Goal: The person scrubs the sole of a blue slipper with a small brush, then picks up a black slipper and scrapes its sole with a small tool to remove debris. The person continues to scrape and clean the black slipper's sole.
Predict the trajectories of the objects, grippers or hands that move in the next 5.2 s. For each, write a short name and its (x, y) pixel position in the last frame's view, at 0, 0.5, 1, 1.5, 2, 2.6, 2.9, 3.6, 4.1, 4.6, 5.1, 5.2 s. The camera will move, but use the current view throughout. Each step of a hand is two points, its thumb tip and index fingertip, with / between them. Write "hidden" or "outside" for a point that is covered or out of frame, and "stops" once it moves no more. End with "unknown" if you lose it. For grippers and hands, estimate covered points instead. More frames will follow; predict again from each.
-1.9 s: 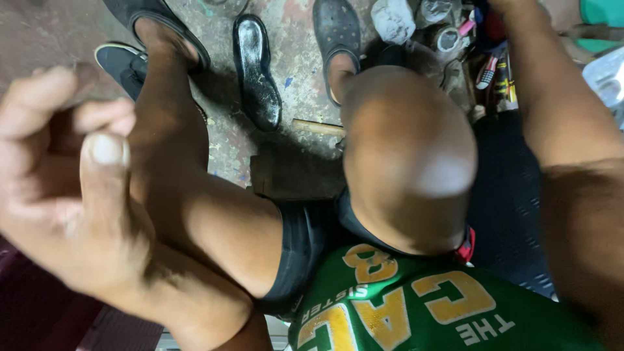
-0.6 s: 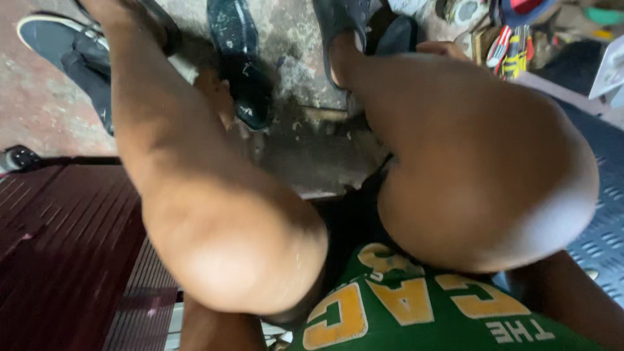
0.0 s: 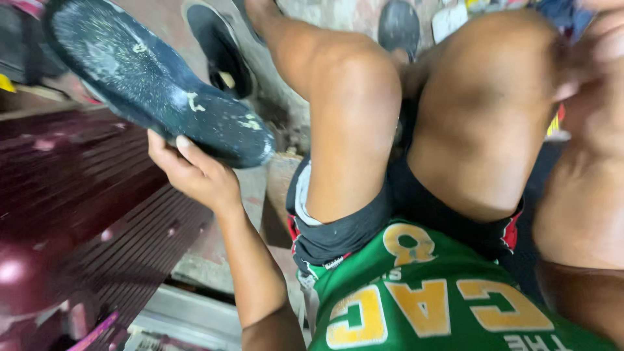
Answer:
black rubber shoe sole: (156, 86) (389, 106) (402, 76) (406, 108) (415, 117) (412, 116) (410, 113) (412, 116) (404, 126) (405, 151) (412, 157) (418, 152)
left hand: (183, 140)/(160, 123) (335, 167)/(292, 132) (400, 122)/(402, 102) (388, 81)/(390, 54) (401, 104)/(381, 73) (398, 101)/(404, 87) (394, 100)/(394, 84) (397, 101)/(391, 87) (380, 92)/(371, 88) (398, 99)/(377, 100) (421, 101)/(411, 97) (423, 92)/(416, 83)
right hand: (586, 42)/(574, 44) (422, 137)/(397, 112) (436, 112)/(407, 97) (452, 94)/(421, 87) (450, 78)/(423, 63) (449, 78)/(421, 57) (446, 85)/(437, 87) (448, 84)/(437, 88) (443, 85)/(425, 71) (483, 49)/(444, 72) (472, 39)/(442, 68) (472, 37)/(441, 62)

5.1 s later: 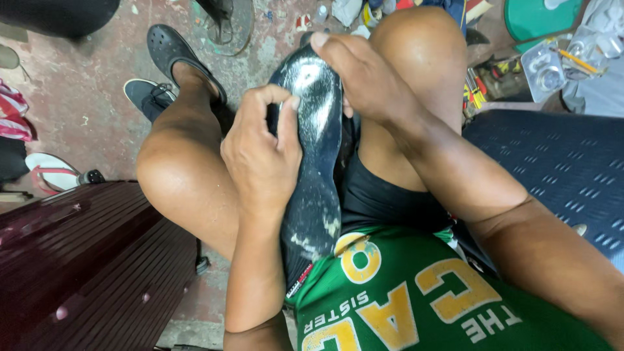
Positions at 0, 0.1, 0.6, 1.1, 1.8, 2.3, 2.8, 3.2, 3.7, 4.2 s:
black rubber shoe sole: (314, 151) (317, 146) (324, 115) (322, 113) (330, 123) (314, 110) (322, 124) (314, 126) (315, 129) (320, 139)
left hand: (293, 100)/(281, 98) (291, 92)/(280, 86) (300, 61)/(294, 51) (304, 65)/(297, 58) (308, 71)/(295, 69) (290, 84)/(279, 78) (297, 89)/(288, 83) (293, 88)/(283, 80) (288, 98)/(282, 96) (291, 92)/(284, 92)
right hand: (320, 43)/(316, 72) (320, 42)/(313, 68) (338, 28)/(310, 36) (330, 39)/(316, 47) (333, 34)/(320, 48) (317, 56)/(315, 72) (323, 57)/(322, 78) (317, 64)/(319, 79) (304, 84)/(302, 86) (314, 70)/(311, 87)

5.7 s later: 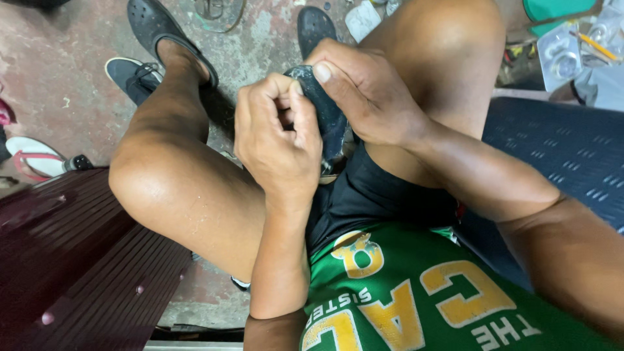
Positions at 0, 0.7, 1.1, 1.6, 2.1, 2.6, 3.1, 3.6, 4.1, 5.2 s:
black rubber shoe sole: (329, 122) (327, 122) (325, 119) (325, 137) (334, 140) (324, 123) (337, 140) (339, 150) stops
left hand: (296, 86)/(290, 89) (298, 86)/(285, 94) (298, 90)/(268, 104) (290, 101)/(268, 118) (298, 96)/(281, 106) (302, 98)/(290, 82) (298, 88)/(298, 105) (308, 91)/(303, 114) (309, 107)/(317, 111) (315, 100)/(307, 115)
right hand: (318, 72)/(316, 84) (321, 66)/(320, 79) (325, 63)/(319, 77) (310, 85)/(315, 94) (329, 65)/(324, 87) (324, 73)/(320, 86) (319, 75)/(336, 95) (320, 82)/(337, 104) (328, 75)/(340, 103) (325, 79)/(344, 100)

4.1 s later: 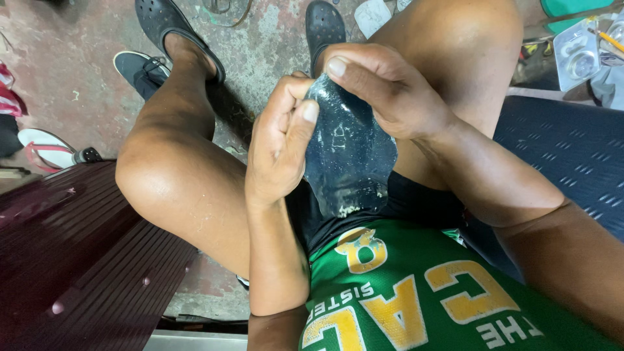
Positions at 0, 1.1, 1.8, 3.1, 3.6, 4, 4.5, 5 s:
black rubber shoe sole: (347, 146) (346, 145) (347, 144) (329, 135) (302, 103) (270, 66) (251, 63) (264, 63)
left hand: (313, 102)/(322, 105) (320, 94)/(312, 109) (320, 97)/(325, 89) (271, 74)/(291, 80) unknown
right hand: (333, 69)/(346, 97) (330, 72)/(349, 94) (327, 59)/(346, 83) (296, 100)/(320, 82) unknown

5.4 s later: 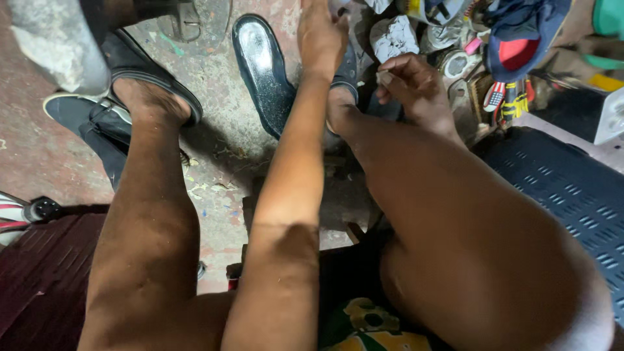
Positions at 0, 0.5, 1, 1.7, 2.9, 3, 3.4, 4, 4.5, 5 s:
black rubber shoe sole: (265, 78) (265, 78) (265, 78) (265, 78) (265, 78) (265, 78) (284, 97) outside outside outside
small white cloth wad: (384, 78) (375, 51) (357, 35) (358, 40) (380, 74) (378, 79) (441, 112) outside outside outside
small clear plastic bottle: (337, 8) (333, 24) (340, 53) (344, 56) hidden hidden hidden hidden hidden hidden
left hand: (345, 15)/outside (342, 32)/(327, 14) (352, 59)/(340, 29) (358, 63)/(345, 42) (275, 21)/(253, 11) (260, 45)/(218, 44) (252, 74)/(218, 46) outside outside outside
right hand: (383, 75)/(382, 70) (381, 56)/(378, 48) (360, 35)/(351, 26) (361, 38)/(352, 31) (381, 73)/(374, 67) (379, 74)/(372, 69) (460, 104)/(442, 93) outside outside outside

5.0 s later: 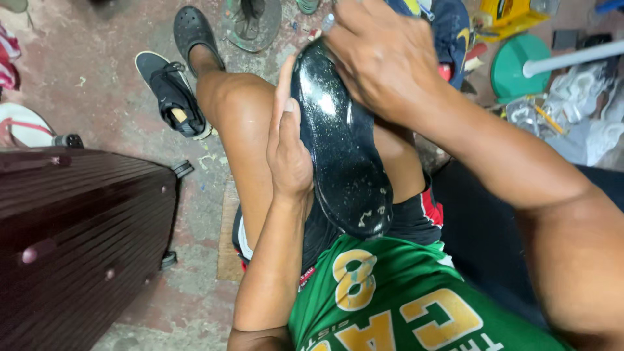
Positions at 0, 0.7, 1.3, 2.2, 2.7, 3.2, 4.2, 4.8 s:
black rubber shoe sole: (341, 138) (345, 132) (335, 140) (342, 135) (352, 123) (358, 130) (358, 75) (361, 95)
left hand: (288, 103)/(291, 60) (299, 96)/(298, 56) (294, 89)/(308, 50) (298, 85)/(314, 49) (316, 84)/(321, 47) (294, 59)/(311, 30) (314, 20)/(314, 8) (339, 35)/(329, 37)
right hand: (333, 52)/(343, 48) (354, 54)/(357, 49) (319, 71)/(330, 66) (361, 50)/(359, 44) (372, 65)/(370, 61) (333, 71)/(333, 68) (375, 162)/(377, 154) (392, 143)/(385, 141)

